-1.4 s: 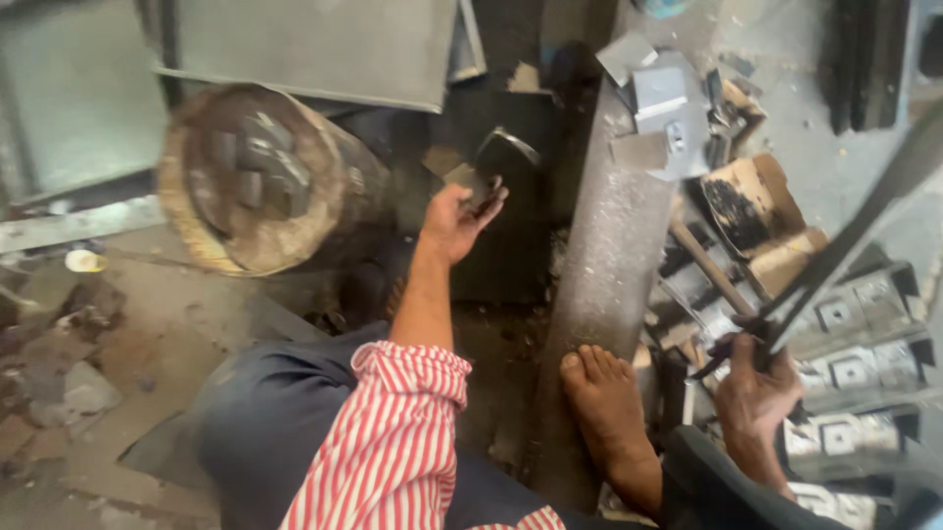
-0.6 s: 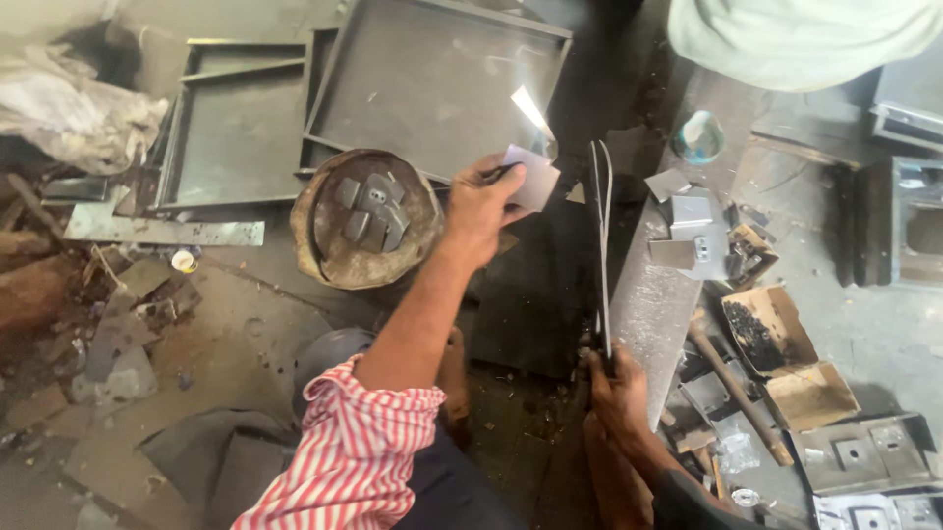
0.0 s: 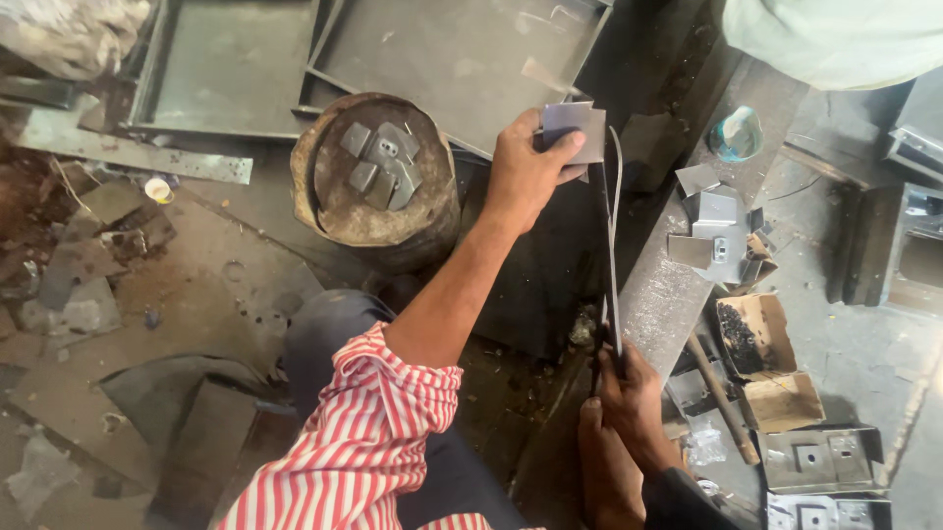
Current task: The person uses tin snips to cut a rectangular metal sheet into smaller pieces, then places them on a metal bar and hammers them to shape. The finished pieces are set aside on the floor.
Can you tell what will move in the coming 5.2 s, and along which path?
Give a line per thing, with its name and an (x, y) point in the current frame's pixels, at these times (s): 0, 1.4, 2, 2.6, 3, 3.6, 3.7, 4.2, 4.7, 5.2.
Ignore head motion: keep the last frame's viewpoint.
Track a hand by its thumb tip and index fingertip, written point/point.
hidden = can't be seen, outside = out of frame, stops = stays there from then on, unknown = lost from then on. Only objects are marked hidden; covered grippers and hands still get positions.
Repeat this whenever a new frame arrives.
long-handled tin snips: (609, 250) (607, 241) (592, 242) (591, 245) (593, 242) (594, 240) (595, 241) (593, 239) stops
small rectangular metal sheet pieces: (573, 134) (574, 156) (554, 132) stops
left hand: (580, 138)/(575, 118) (578, 153)/(572, 127) (563, 134)/(556, 120) (564, 131)/(556, 117) (570, 136)/(565, 119) (560, 132)/(551, 118) stops
right hand: (603, 354)/(605, 336) (592, 345)/(594, 338) (589, 352)/(589, 336) (588, 353)/(593, 331) (588, 350)/(592, 341) (590, 353)/(589, 355) (590, 350)/(587, 352) (587, 350)/(586, 353) (587, 346)/(587, 346) (581, 339)/(584, 344)

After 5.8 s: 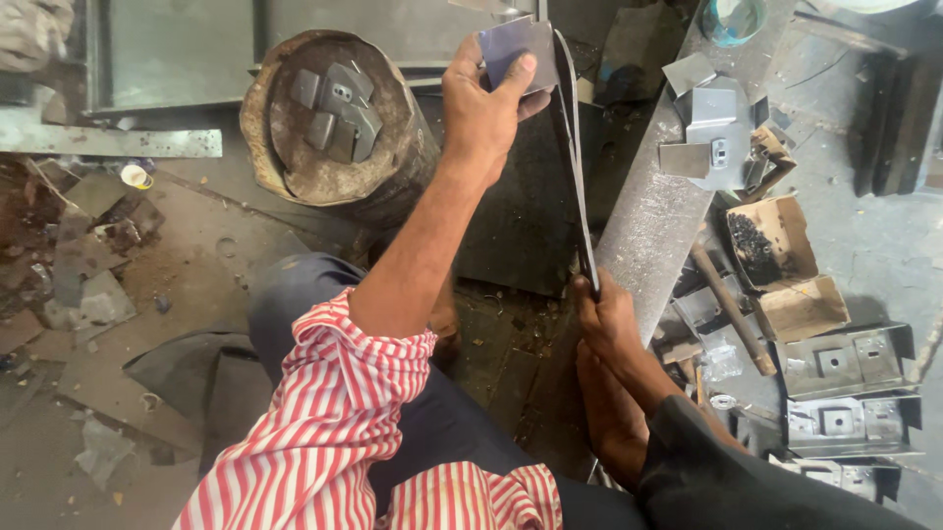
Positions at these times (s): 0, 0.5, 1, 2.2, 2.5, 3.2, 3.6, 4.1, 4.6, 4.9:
small rectangular metal sheet pieces: (519, 56) (522, 72) (525, 72) (514, 39) (511, 41) (509, 46) (510, 48) (512, 72) stops
left hand: (529, 59)/(519, 41) (533, 72)/(522, 52) (537, 77)/(527, 58) (511, 47)/(508, 31) (510, 47)/(508, 29) (507, 52)/(504, 36) (508, 54)/(505, 36) (516, 74)/(512, 52) (523, 80)/(522, 69) (522, 80)/(520, 70)

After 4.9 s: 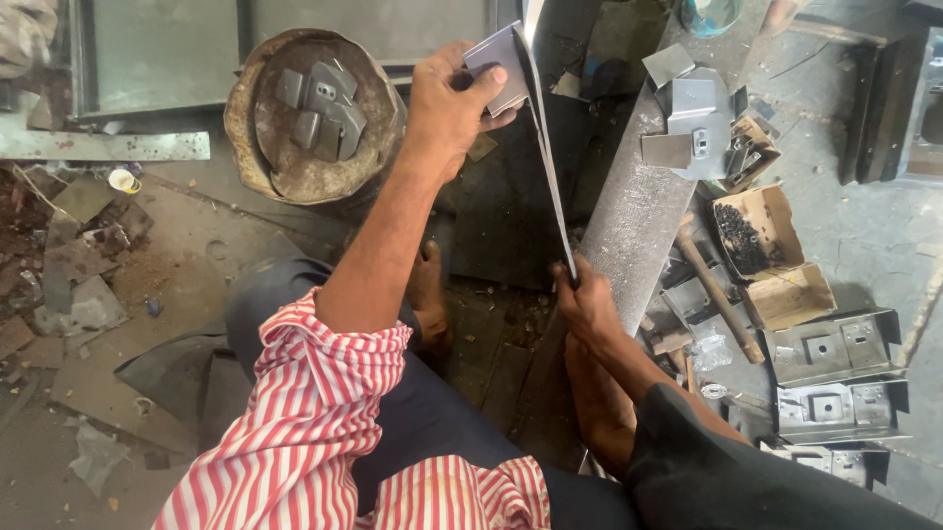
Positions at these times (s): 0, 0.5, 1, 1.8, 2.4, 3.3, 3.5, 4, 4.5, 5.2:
long-handled tin snips: (547, 156) (553, 157) (547, 157) (556, 162) (562, 161) (632, 149) (667, 152) (642, 139) (574, 170) (556, 173)
small rectangular metal sheet pieces: (497, 68) (510, 92) (506, 94) (516, 97) (522, 93) (559, 137) (404, 91) (70, 128) (455, 64) (473, 49)
left hand: (502, 72)/(499, 62) (520, 93)/(519, 77) (499, 78)/(519, 79) (498, 83)/(525, 73) (507, 78)/(533, 72) (552, 120)/(559, 134) (399, 105)/(408, 95) (88, 124)/(68, 104) (455, 53)/(453, 39) (474, 51)/(476, 41)
right hand: (557, 266)/(560, 271) (565, 273)/(566, 273) (561, 272)/(559, 274) (566, 276)/(563, 277) (565, 274)/(566, 276) (604, 258)/(612, 276) (622, 243)/(634, 255) (604, 251)/(610, 251) (585, 283)/(584, 279) (571, 287)/(573, 269)

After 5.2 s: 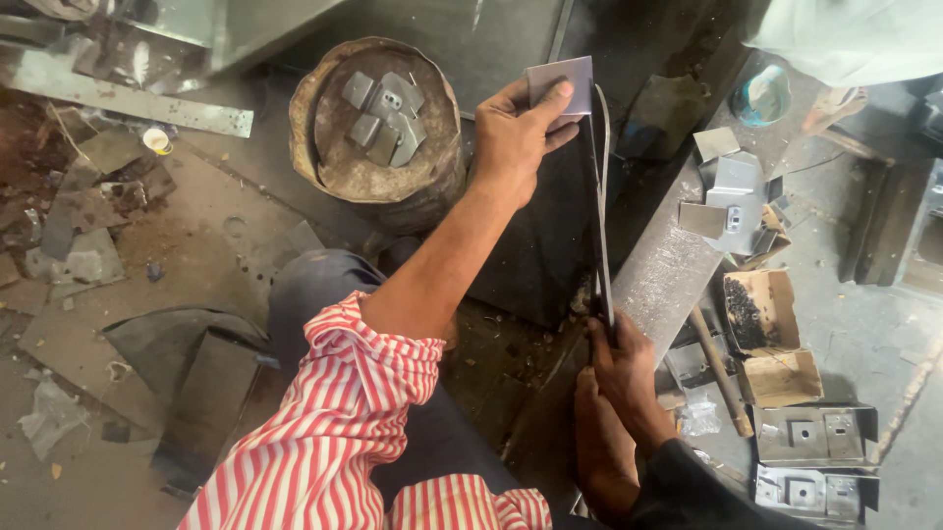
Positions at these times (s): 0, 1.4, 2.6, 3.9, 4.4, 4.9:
long-handled tin snips: (600, 213) (597, 207) (585, 213) (573, 211) stops
left hand: (563, 88)/(564, 81) (567, 99)/(567, 92) (554, 101)/(549, 64) stops
right hand: (593, 321)/(597, 306) (588, 313)/(588, 321) (588, 327)/(584, 323) stops

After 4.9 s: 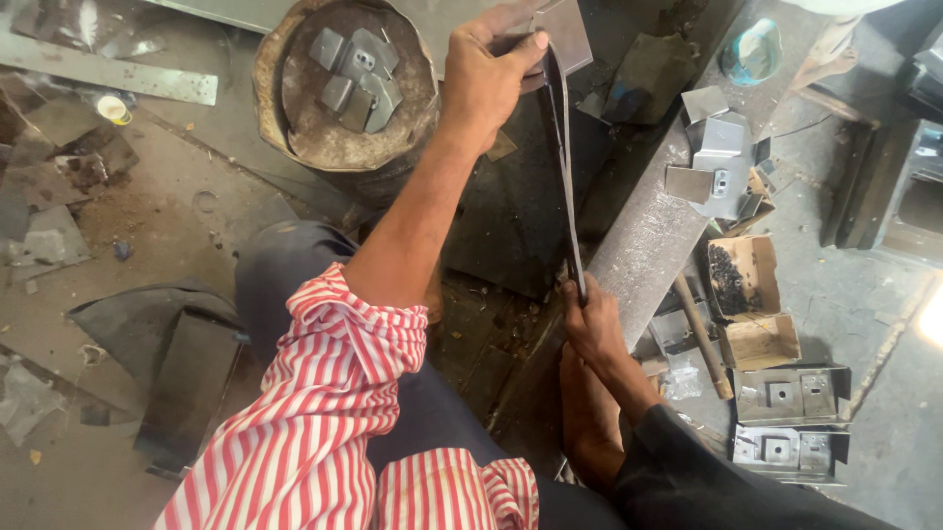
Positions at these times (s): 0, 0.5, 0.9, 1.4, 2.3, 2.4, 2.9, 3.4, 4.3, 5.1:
long-handled tin snips: (563, 174) (615, 171) (595, 166) (592, 165) (590, 166) (590, 167) (590, 163) (586, 163) (572, 167) (568, 170)
small rectangular metal sheet pieces: (557, 35) (541, 19) (547, 27) (556, 34) (554, 41) (555, 41) (555, 37) (554, 28) (564, 49) (563, 49)
left hand: (542, 38)/(539, 7) (546, 20)/(534, 4) (555, 42)/(542, 20) (564, 51)/(553, 26) (562, 52)/(554, 26) (562, 52)/(553, 24) (563, 52)/(554, 21) (561, 49)/(542, 0) (539, 48)/(540, 29) (542, 41)/(542, 29)
right hand: (568, 283)/(569, 287) (603, 291)/(601, 288) (588, 287)/(587, 290) (584, 287)/(579, 275) (581, 283)/(582, 292) (581, 281)/(583, 290) (579, 278)/(578, 289) (581, 284)/(573, 276) (575, 290)/(565, 284) (571, 291)/(564, 286)

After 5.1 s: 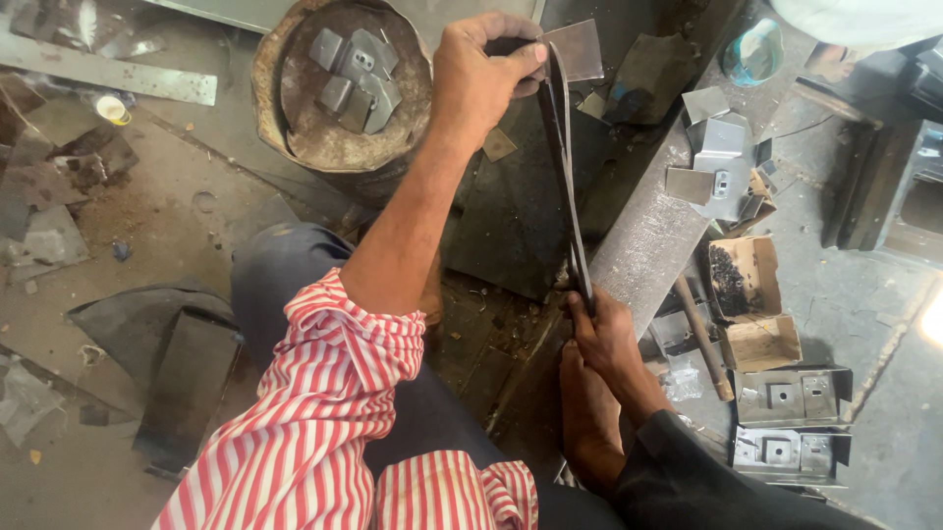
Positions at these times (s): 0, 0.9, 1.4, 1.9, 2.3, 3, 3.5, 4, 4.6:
long-handled tin snips: (567, 177) (556, 175) (554, 175) (555, 174) (588, 181) (621, 136) stops
small rectangular metal sheet pieces: (563, 54) (553, 56) (548, 59) (551, 55) (524, 4) (631, 181) (659, 242) (637, 228) (621, 223)
left hand: (542, 47)/(542, 35) (528, 50)/(530, 41) (525, 53)/(530, 44) (528, 50)/(531, 41) (501, 25)/(500, 15) (613, 188)/(622, 174) (641, 252)/(647, 241) (641, 246)/(645, 234) (626, 230)/(621, 225)
right hand: (571, 295)/(564, 290) (566, 295)/(557, 281) (566, 292)/(563, 290) (562, 288)/(559, 270) (575, 291)/(571, 277) (668, 204)/(653, 198) (693, 248)/(693, 242) (626, 312)/(627, 312) (683, 213)/(735, 215)

